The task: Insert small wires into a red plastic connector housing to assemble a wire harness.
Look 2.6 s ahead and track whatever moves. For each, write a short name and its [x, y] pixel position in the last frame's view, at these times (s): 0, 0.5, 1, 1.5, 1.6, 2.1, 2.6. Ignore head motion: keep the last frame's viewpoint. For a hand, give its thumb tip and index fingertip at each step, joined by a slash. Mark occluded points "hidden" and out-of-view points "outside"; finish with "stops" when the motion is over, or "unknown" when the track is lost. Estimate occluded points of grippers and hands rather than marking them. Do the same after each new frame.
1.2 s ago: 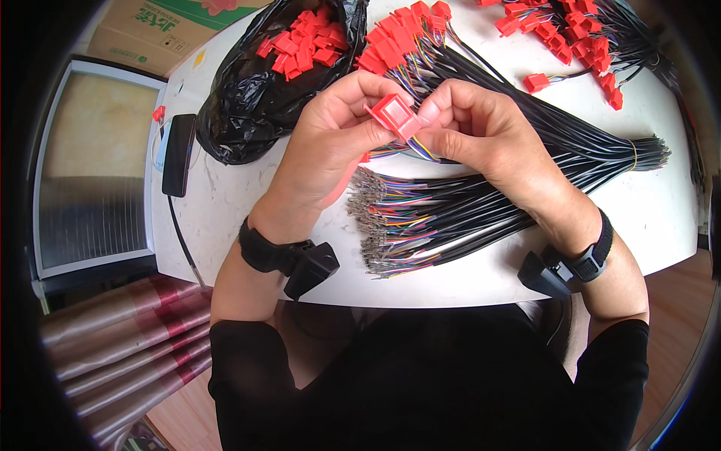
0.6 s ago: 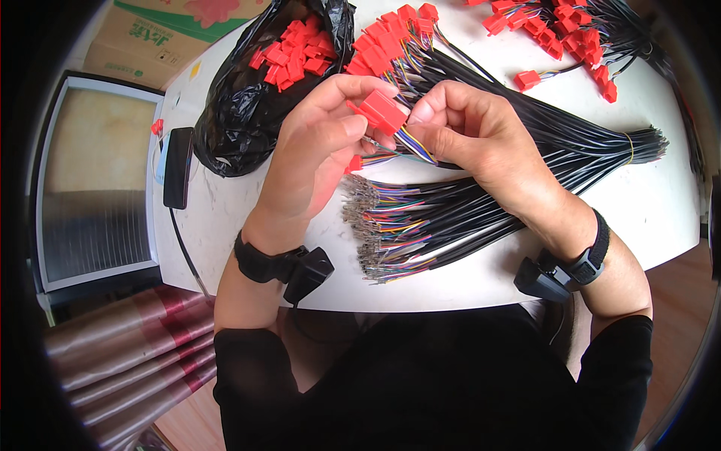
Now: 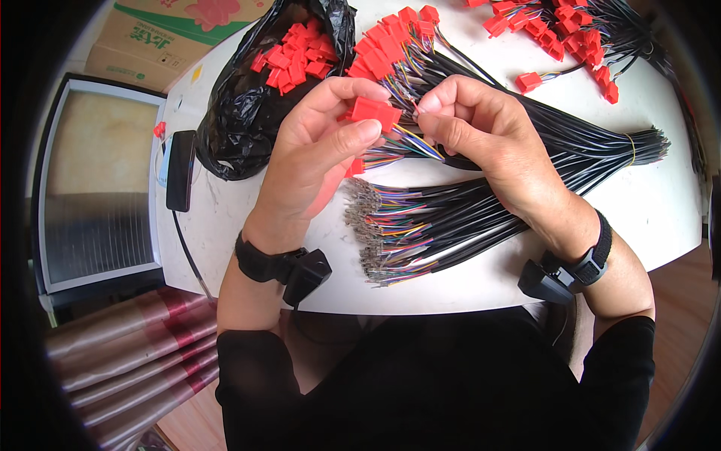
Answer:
black cable with colored wires: [436, 156] [434, 156] [433, 154] [425, 152] [424, 154] [423, 162] [426, 170]
left hand: [372, 123]/[381, 89] [375, 121]/[384, 88] [377, 122]/[386, 91] [379, 122]/[386, 87] [381, 123]/[384, 85] [387, 130]/[391, 99] [386, 124]/[395, 114]
right hand: [431, 125]/[421, 122] [432, 121]/[425, 112] [432, 119]/[427, 106] [432, 125]/[430, 119] [435, 124]/[431, 121] [422, 125]/[419, 126] [414, 138]/[409, 141]

